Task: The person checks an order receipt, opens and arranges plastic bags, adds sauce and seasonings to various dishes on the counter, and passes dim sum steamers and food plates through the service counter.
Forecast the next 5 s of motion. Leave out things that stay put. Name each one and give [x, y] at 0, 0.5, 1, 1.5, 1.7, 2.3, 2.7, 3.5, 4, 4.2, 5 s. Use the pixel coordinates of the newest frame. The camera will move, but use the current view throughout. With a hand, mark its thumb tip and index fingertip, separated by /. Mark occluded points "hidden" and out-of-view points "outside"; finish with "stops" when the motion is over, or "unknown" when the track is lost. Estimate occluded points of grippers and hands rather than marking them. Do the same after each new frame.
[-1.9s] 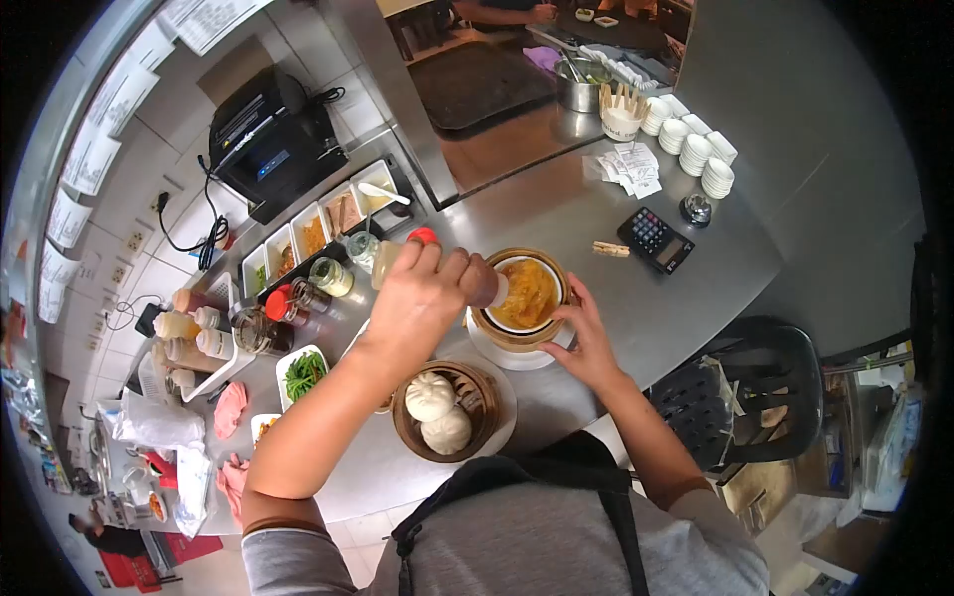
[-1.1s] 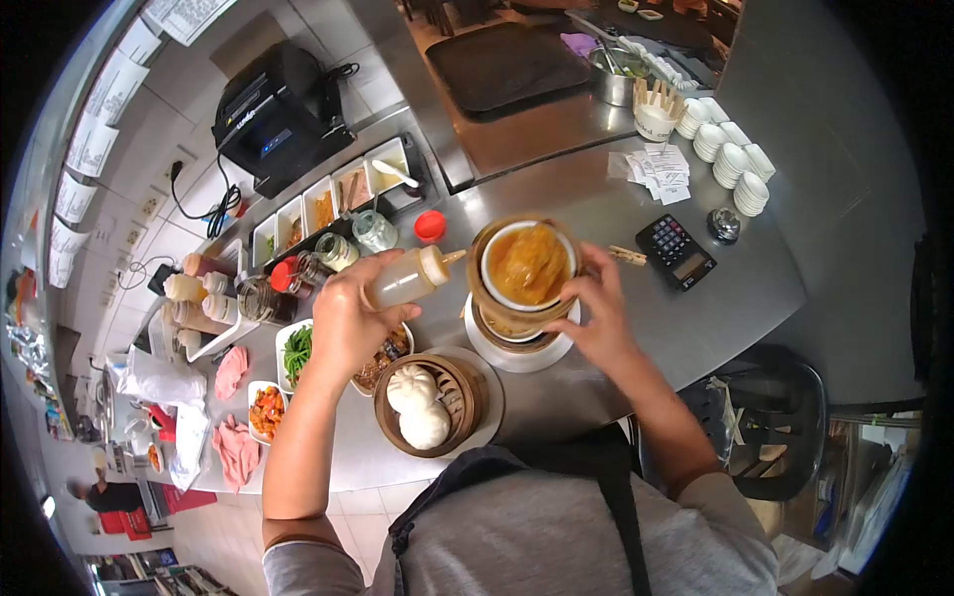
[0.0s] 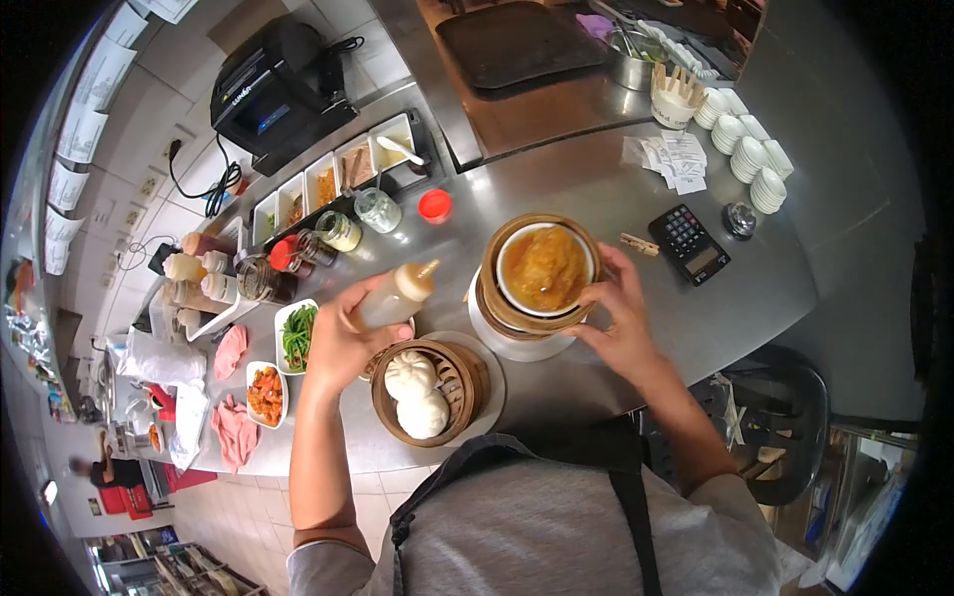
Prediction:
translucent sauce squeeze bottle: [389, 301] [310, 353] [302, 375] [295, 387] [283, 402] [253, 453] [244, 450] [253, 473] [255, 425] [268, 405] [245, 451]
light bamboo steamer with yellow rolls: [543, 271] [525, 286] [537, 277] [537, 221] [541, 155] [524, 70] [530, 71] [530, 71] [530, 71] [530, 71] hidden
dark-rimmed bamboo steamer with yellow rolls: [517, 319] [517, 319] [517, 319] [534, 257] [538, 190] [499, 88] [372, 50] [372, 50] [372, 50] [372, 50] hidden
round white plate: [522, 340] [522, 340] [522, 340] [537, 277] [541, 208] [495, 102] [300, 63] [300, 63] [300, 63] [300, 63] hidden
long order receipt: [167, 7] [167, 7] [167, 7] [167, 7] [167, 7] [167, 7] [167, 7] outside [666, 205] [696, 172] [703, 102]
left hand: [412, 333]/[393, 281] [340, 382]/[305, 334] [331, 396]/[298, 357] [323, 408]/[290, 368] [308, 416]/[275, 383] [273, 459]/[251, 440] [266, 458]/[240, 434] [281, 481]/[237, 455] [287, 439]/[245, 404] [303, 420]/[250, 376] [270, 458]/[236, 427]
right hand: [566, 327]/[583, 303] [547, 337]/[561, 315] [596, 305]/[613, 272] [584, 249]/[587, 247] [578, 212]/[583, 210] [554, 131]/[560, 121] [494, 191]/[494, 164] outside [666, 211]/[676, 185] [682, 181]/[700, 154] [704, 117]/[727, 84]

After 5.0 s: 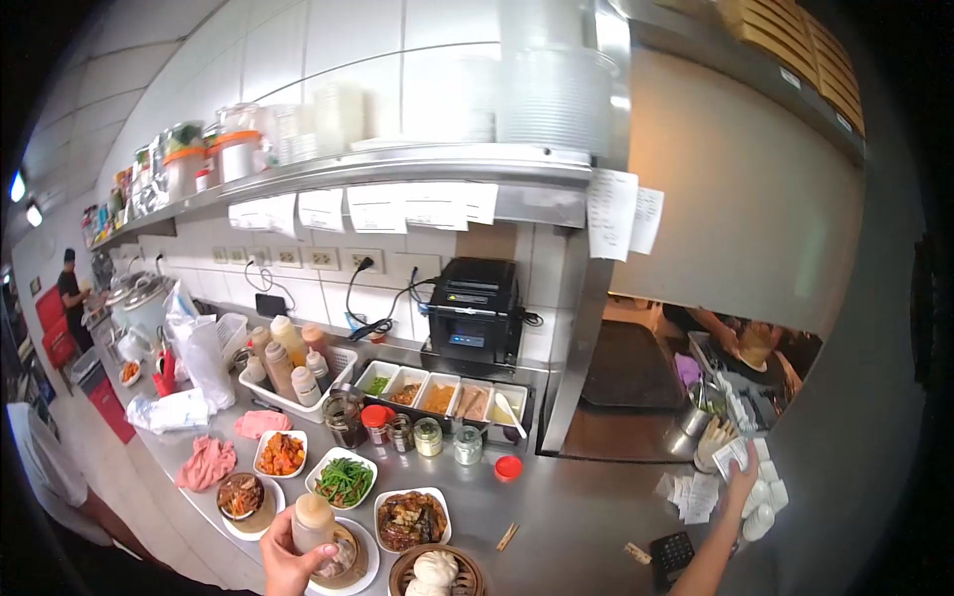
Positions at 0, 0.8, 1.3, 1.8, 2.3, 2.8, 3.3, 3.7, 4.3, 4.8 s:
translucent sauce squeeze bottle: [313, 529] [270, 532] [259, 525] [218, 536] [219, 530] [220, 532] [217, 534] [210, 531] [200, 523] [204, 510]
long order receipt: [730, 457] [687, 487] [701, 492] stops
short order receipt: [481, 203] [481, 203] [481, 203] [485, 203] [543, 212] [530, 206] [545, 206] stops
square order receipt: [437, 206] [437, 206] [437, 206] [437, 206] [437, 206] [437, 206] [438, 205] [473, 209] stops
left hand: [341, 550]/[312, 509] [299, 554]/[271, 512] [285, 547]/[259, 506] [243, 557]/[219, 523] [238, 550]/[217, 516] [241, 554]/[220, 518] [241, 555]/[219, 522] [233, 552]/[212, 521] [220, 541]/[202, 514] [224, 527]/[203, 496]
right hand: [728, 466]/[755, 441] [694, 486]/[707, 476] [638, 385]/[635, 383] [487, 202]/[473, 222] [566, 218]/[542, 242] [553, 207]/[534, 240] [450, 220]/[442, 239] [488, 218]/[474, 237] [390, 221]/[384, 240] [393, 279]/[404, 271]

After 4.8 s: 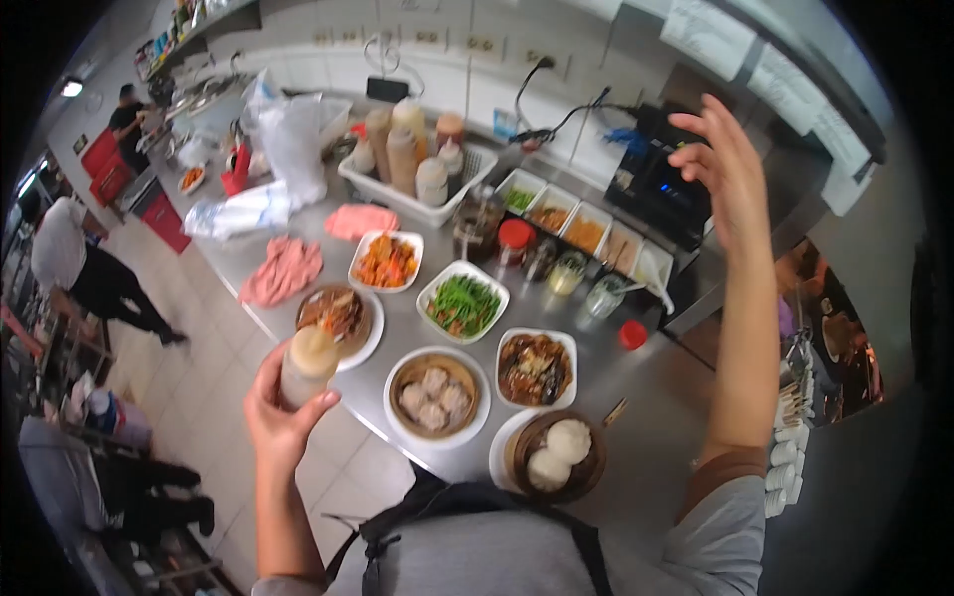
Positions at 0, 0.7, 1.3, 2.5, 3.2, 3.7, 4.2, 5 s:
translucent sauce squeeze bottle: [306, 370] [396, 398] [366, 405] [549, 470] [414, 422] [329, 355] [304, 325] [277, 316]
bamboo steamer with two white buns: [559, 456] [559, 456] [559, 456] [674, 450] [560, 455] [548, 461] [547, 455] [529, 457]
bamboo steamer with white buns: [514, 453] [514, 453] [514, 453] [514, 453] [514, 453] [526, 451] [535, 451] [525, 450]
round white plate: [499, 454] [499, 454] [499, 454] [499, 454] [499, 454] [486, 459] [483, 454] [472, 449]
left hand: [338, 396]/[302, 346] [397, 411]/[414, 380] [370, 414]/[381, 387] [554, 503]/[555, 450] [434, 462]/[417, 401] [342, 391]/[339, 337] [311, 354]/[314, 306] [282, 342]/[287, 300]

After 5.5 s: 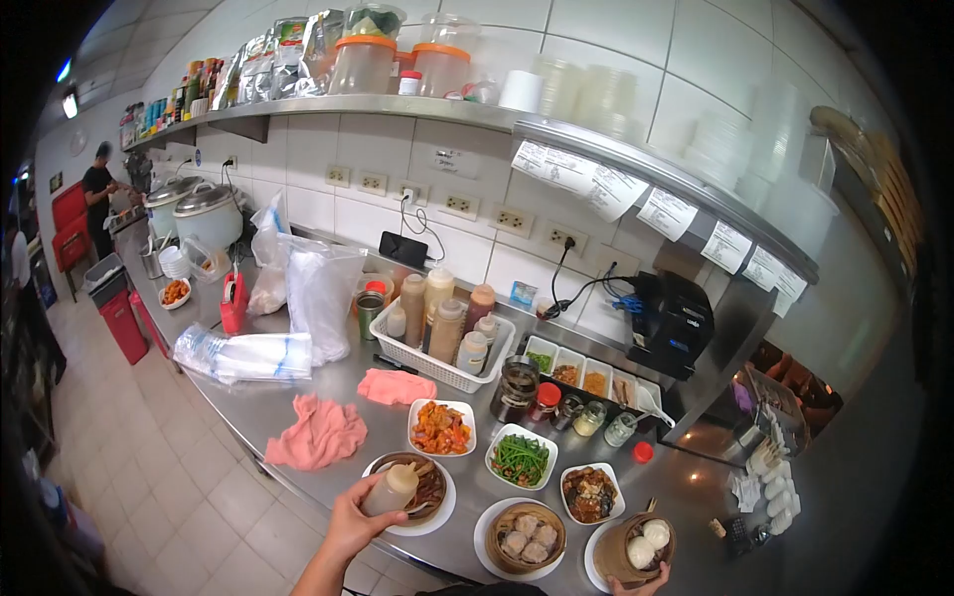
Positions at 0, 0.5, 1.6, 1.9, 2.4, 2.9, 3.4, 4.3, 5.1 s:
translucent sauce squeeze bottle: [391, 490] [390, 491] [392, 497] [396, 498] [401, 498] [404, 501] [380, 483] [367, 475] [357, 472]
bamboo steamer with two white buns: [641, 547] [683, 534] [701, 520] stops
bamboo steamer with white buns: [608, 554] [654, 543] [674, 535] stops
round white plate: [593, 560] [642, 544] [661, 544] stops
left hand: [408, 519]/[393, 479] [409, 518]/[392, 479] [412, 523]/[395, 487] [414, 525]/[397, 489] [418, 526]/[400, 489] [421, 526]/[404, 491] [397, 510]/[382, 467] [363, 497]/[373, 458] [353, 489]/[371, 458]
right hand: [612, 577]/[665, 561] [652, 565]/[702, 551] [636, 578]/[663, 562] [635, 579]/[662, 563] unknown

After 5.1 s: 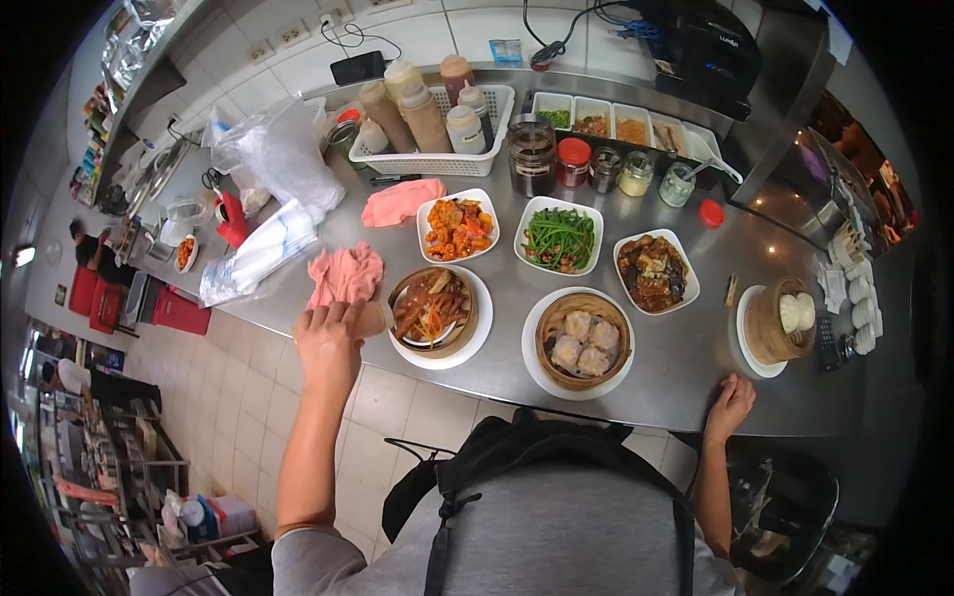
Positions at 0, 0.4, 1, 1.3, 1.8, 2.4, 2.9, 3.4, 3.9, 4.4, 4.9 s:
translucent sauce squeeze bottle: [352, 322] [346, 326] [322, 294] [336, 299] [339, 302] [338, 302] [336, 302] [335, 303] [349, 176] [403, 140] [403, 133]
left hand: [358, 342]/[359, 299] [356, 348]/[349, 306] [342, 302]/[311, 281] [356, 306]/[318, 287] [362, 309]/[332, 296] [363, 309]/[332, 296] [363, 304]/[334, 294] [359, 304]/[327, 294] [359, 170]/[341, 170] [411, 137]/[383, 123] [520, 122]/[514, 124]

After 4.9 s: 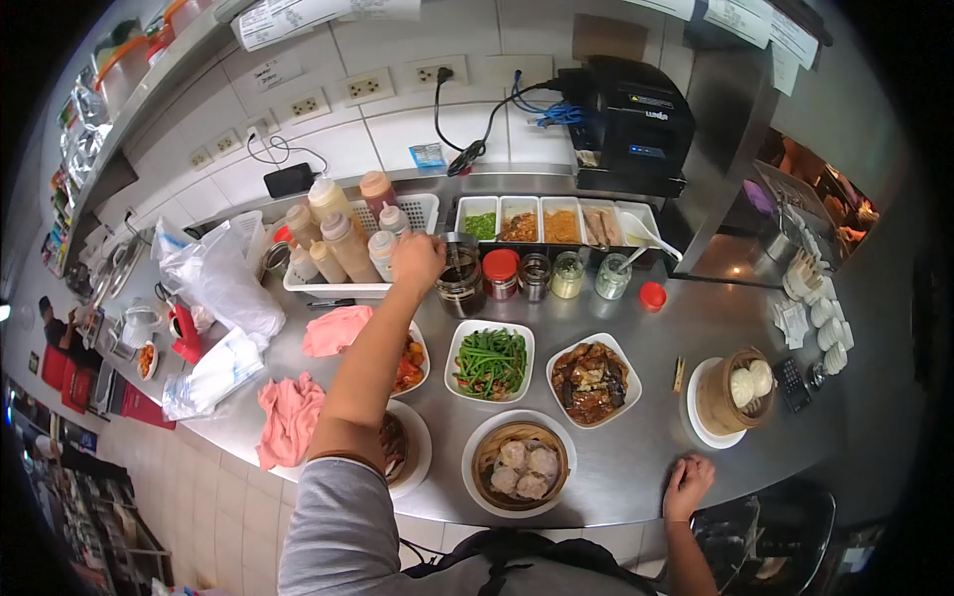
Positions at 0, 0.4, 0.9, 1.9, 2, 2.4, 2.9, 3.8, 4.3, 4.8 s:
left hand: [440, 246]/[435, 247] [456, 244]/[447, 248] [467, 245]/[466, 228] [525, 250]/[523, 251] [524, 251]/[524, 253] [510, 247]/[517, 251] [501, 243]/[506, 248] [515, 245]/[521, 251] [496, 251]/[503, 253] [507, 248]/[516, 253]

